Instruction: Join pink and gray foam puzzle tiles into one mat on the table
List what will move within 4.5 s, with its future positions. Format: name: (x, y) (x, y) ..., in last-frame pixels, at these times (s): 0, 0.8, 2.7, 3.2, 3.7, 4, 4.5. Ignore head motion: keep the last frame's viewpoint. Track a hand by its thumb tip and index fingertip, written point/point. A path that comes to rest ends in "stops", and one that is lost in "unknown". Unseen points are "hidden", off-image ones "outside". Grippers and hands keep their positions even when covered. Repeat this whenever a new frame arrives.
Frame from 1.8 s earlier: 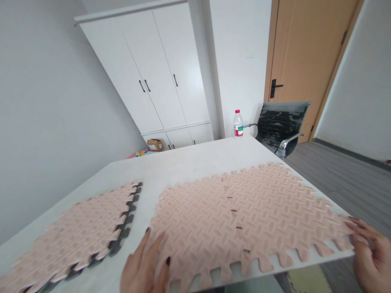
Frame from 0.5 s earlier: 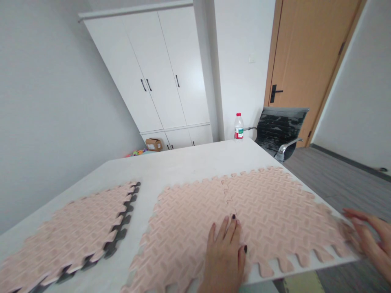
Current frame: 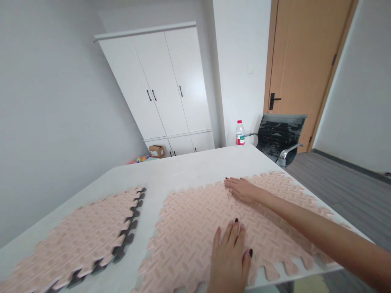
pink foam puzzle tile: (82, 234) (82, 234) hidden (236, 161) (247, 160) stops
left hand: (249, 251)/(247, 228) (256, 247)/(243, 220) unknown
right hand: (230, 191)/(225, 183) (227, 203)/(224, 185) (262, 178)/(254, 181) (272, 159)/(259, 170) (270, 157)/(267, 158) (265, 161)/(264, 160) (265, 160)/(265, 161)

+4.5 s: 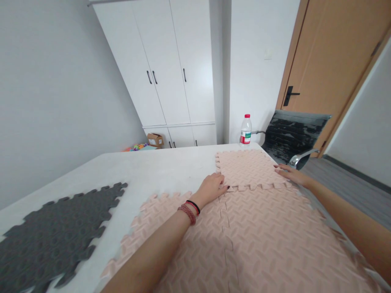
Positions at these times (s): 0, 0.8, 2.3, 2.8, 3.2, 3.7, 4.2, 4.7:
gray foam puzzle tile: (61, 230) (61, 230) (61, 230) (43, 240) (129, 204) (195, 177) (186, 171) (187, 173)
left hand: (227, 188)/(223, 186) (244, 186)/(237, 171) (191, 201)/(189, 194) (80, 264)/(60, 285) unknown
right hand: (276, 169)/(274, 169) (252, 184)/(251, 166) (270, 177)/(269, 168) (270, 177)/(270, 168) (271, 175)/(271, 168) (271, 175)/(270, 168) (271, 174)/(270, 168) (251, 177)/(247, 173)

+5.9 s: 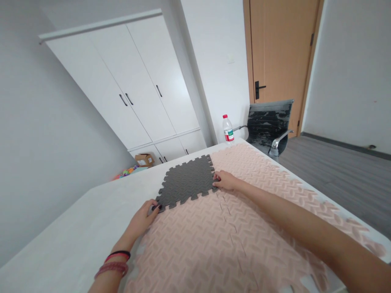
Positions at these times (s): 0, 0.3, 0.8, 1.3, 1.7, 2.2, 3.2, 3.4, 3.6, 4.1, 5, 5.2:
left hand: (159, 207)/(158, 206) (159, 208)/(158, 207) (159, 207)/(158, 207) (159, 208)/(158, 208) (177, 208)/(181, 198) (189, 209)/(189, 198) (161, 194)/(158, 192) (166, 191)/(162, 189) (169, 192)/(163, 188) (204, 165)/(202, 160) (212, 166)/(210, 160) (214, 177)/(213, 171)
right hand: (214, 184)/(215, 179) (214, 184)/(213, 178) (213, 184)/(213, 178) (212, 185)/(213, 179) (213, 185)/(214, 178) (213, 186)/(214, 177) (258, 157)/(260, 153) (259, 159)/(260, 154) (257, 161)/(259, 154) (256, 159)/(257, 154) stops

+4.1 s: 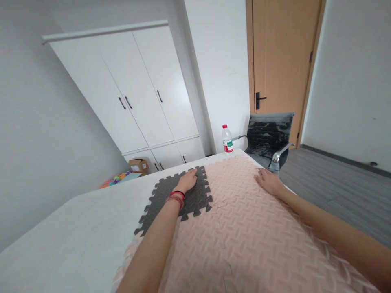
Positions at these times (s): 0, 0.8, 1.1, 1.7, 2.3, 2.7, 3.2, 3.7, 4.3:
left hand: (199, 180)/(197, 174) (208, 181)/(205, 174) (208, 195)/(208, 187) (211, 201)/(211, 190) (211, 208)/(207, 195) (197, 213)/(198, 200) (159, 239)/(163, 224) (178, 236)/(183, 220) (184, 238)/(188, 224)

